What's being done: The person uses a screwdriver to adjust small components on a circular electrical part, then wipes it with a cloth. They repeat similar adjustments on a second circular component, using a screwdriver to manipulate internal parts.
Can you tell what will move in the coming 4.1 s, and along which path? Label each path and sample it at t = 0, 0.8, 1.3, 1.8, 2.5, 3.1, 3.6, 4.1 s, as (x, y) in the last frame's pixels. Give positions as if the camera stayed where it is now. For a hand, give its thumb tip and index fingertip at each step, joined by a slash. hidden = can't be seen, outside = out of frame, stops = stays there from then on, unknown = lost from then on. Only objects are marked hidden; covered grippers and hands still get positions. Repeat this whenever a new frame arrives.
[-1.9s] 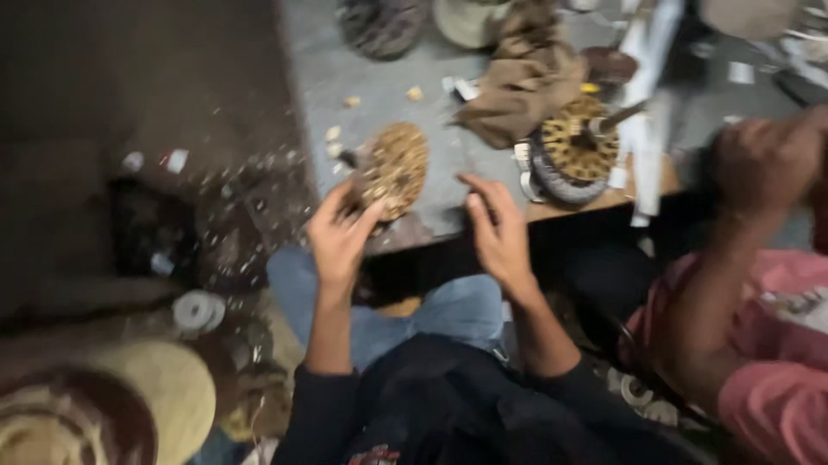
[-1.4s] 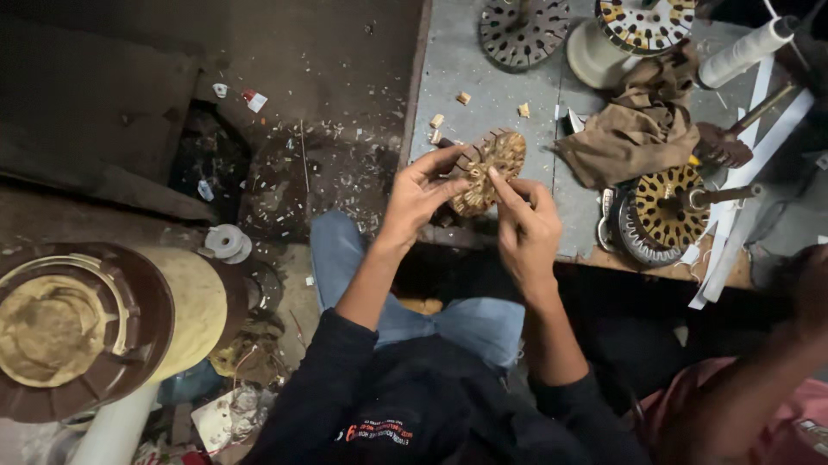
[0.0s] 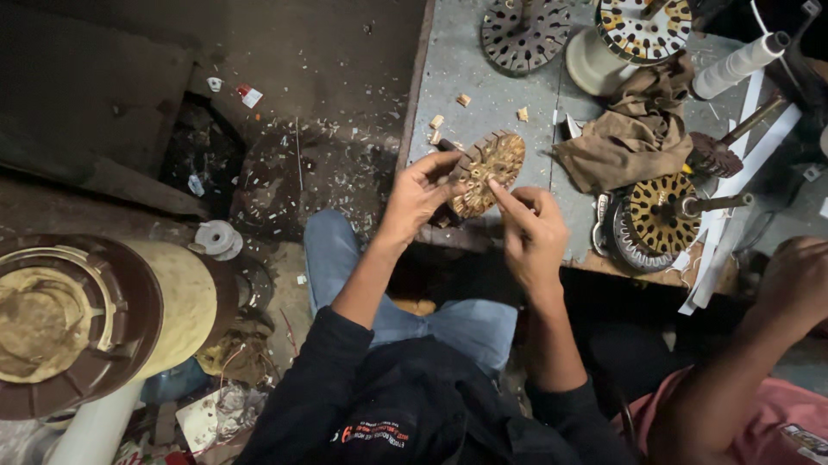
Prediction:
green-handled screwdriver: (515, 203) (516, 199) (503, 204) (515, 195) (533, 182) hidden hidden hidden
left hand: (464, 187)/(462, 155) (467, 188)/(466, 158) (463, 183)/(461, 155) (447, 147)/(466, 139) (465, 146)/(471, 127) (446, 161)/(452, 146) (435, 148)/(429, 124) (468, 179)/(467, 140)
right hand: (504, 206)/(497, 181) (511, 209)/(496, 177) (495, 216)/(479, 173) (506, 192)/(484, 157) (534, 192)/(523, 159) (481, 175)/(490, 161) (518, 204)/(520, 178) (521, 211)/(524, 185)

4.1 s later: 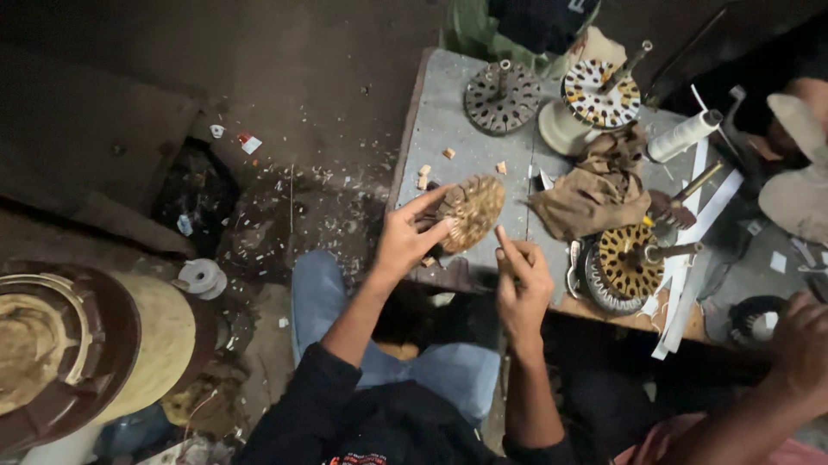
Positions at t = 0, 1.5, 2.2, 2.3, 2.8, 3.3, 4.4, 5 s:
green-handled screwdriver: hidden (502, 244) (492, 242) (492, 243) (492, 227) hidden (519, 259) (504, 242)
left hand: (451, 223)/(451, 187) (438, 201)/(449, 199) (442, 208)/(453, 201) (443, 208)/(455, 200) (451, 202)/(462, 193) (428, 211)/(434, 202) (445, 218)/(453, 200) (452, 208)/(457, 201)
right hand: (499, 254)/(502, 229) (491, 247)/(490, 222) (487, 250)/(469, 216) (488, 249)/(470, 213) (495, 241)/(485, 216) (461, 227)/(469, 212) (508, 253)/(512, 225) (496, 243)/(484, 216)

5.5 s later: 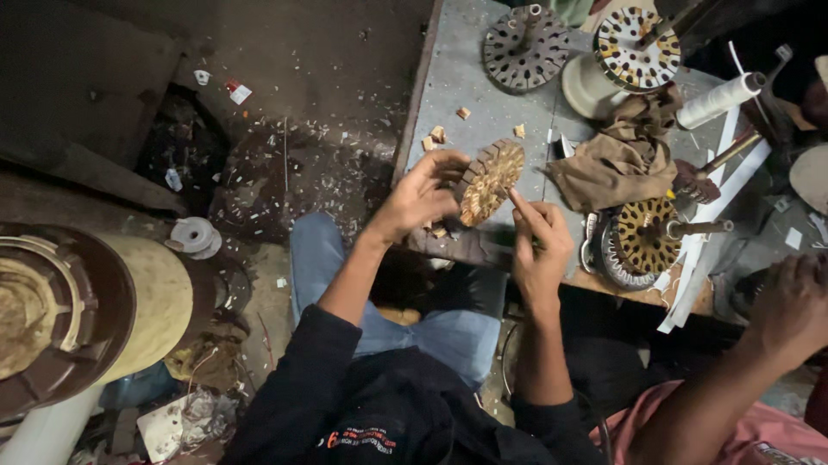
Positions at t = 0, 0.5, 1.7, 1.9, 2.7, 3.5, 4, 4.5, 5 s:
rusty brown slotted stator: (489, 182) (484, 187) (486, 182) (487, 185) (483, 190) (478, 189) (472, 187) (456, 191) (450, 194)
green-handled screwdriver: (528, 220) (511, 213) hidden hidden (515, 218) hidden hidden hidden hidden
left hand: (460, 204)/(466, 154) (463, 201)/(468, 168) (466, 188)/(474, 158) (468, 192)/(474, 161) (459, 177)/(472, 167) (458, 175)/(466, 166) (449, 169)/(454, 164) (424, 177)/(430, 170) (429, 173)/(433, 167)
right hand: (520, 217)/(516, 190) (500, 214)/(498, 190) (499, 218)/(493, 172) (499, 222)/(494, 182) (504, 226)/(501, 195) (501, 238)/(486, 192) (494, 231)/(482, 183) (462, 202)/(470, 188) (457, 231)/(463, 204)

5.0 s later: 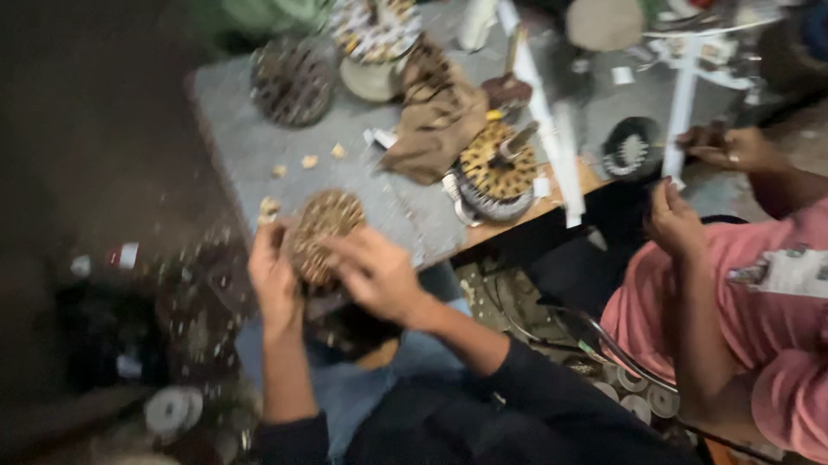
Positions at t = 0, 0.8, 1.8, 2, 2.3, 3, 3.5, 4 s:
rusty brown slotted stator: (323, 236) (341, 216) (341, 219) (341, 218) (342, 221) (341, 212) (345, 211) (348, 212)
green-handled screwdriver: hidden (376, 237) (373, 235) (373, 235) (373, 235) (337, 250) (323, 251) (319, 251)
left hand: (289, 234)/(292, 225) (299, 224)/(298, 206) (307, 228)/(312, 213) (307, 229)/(311, 215) (306, 231)/(310, 219) (313, 216)/(316, 201) stops
right hand: (343, 268)/(328, 243) (421, 183)/(432, 189) (397, 158)/(400, 164) (394, 165)/(401, 160) (432, 193)/(435, 205) (379, 222)/(354, 208) (368, 223)/(341, 212) (364, 227)/(338, 214)

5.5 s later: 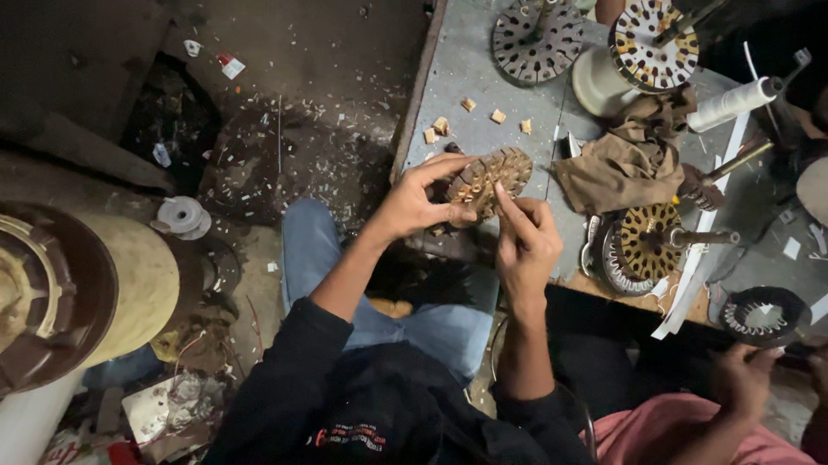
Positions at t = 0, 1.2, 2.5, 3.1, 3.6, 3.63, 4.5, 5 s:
rusty brown slotted stator: (489, 185) (484, 171) (483, 178) (484, 182) (480, 179) (479, 177) (475, 188) (470, 193)
left hand: (472, 220)/(475, 162) (455, 147)/(474, 145) (465, 160)/(475, 153) (463, 166)/(474, 158) (463, 161)/(471, 152) (462, 161)/(470, 152) (453, 167)/(459, 157) (450, 171)/(456, 160)
right hand: (501, 213)/(502, 186) (499, 211)/(492, 167) (492, 219)/(493, 180) (492, 224)/(494, 184) (493, 222)/(490, 175) (490, 224)/(490, 176) (494, 397)/(462, 338) (526, 371)/(518, 313)

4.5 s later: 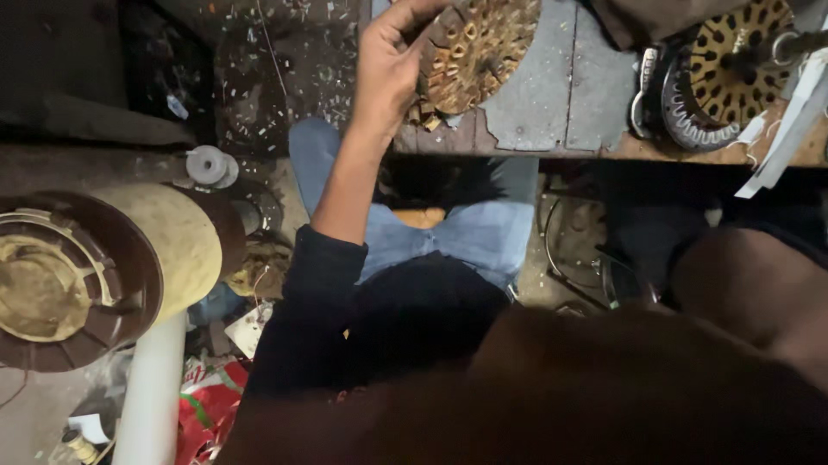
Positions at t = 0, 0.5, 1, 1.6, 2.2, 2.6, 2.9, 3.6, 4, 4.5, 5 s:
rusty brown slotted stator: (479, 49) (476, 59) (486, 46) (483, 45) (474, 38) (485, 34) (491, 34) (492, 39) (491, 35) (491, 35) (491, 18)
green-handled screwdriver: hidden hidden (542, 113) (529, 86) (511, 48) (536, 65) (520, 69) (521, 67) (531, 69) (514, 61) (544, 69)
left hand: (443, 27)/(449, 9) (444, 35)/(449, 16) (449, 30)/(458, 12) (446, 30)/(459, 15) (448, 15)/(458, 1) (446, 11)/outside (448, 21)/(460, 3) (454, 17)/(462, 6) (448, 24)/(460, 4) (452, 17)/(462, 1) outside
right hand: (466, 345)/(385, 291) (511, 303)/(477, 234) (533, 109)/(541, 64) (513, 68)/(523, 43) (478, 31)/(491, 21) (523, 70)/(530, 28) (500, 70)/(501, 36) (516, 81)/(492, 34) (515, 76)/(516, 39) (502, 64)/(488, 25) (532, 70)/(533, 42)

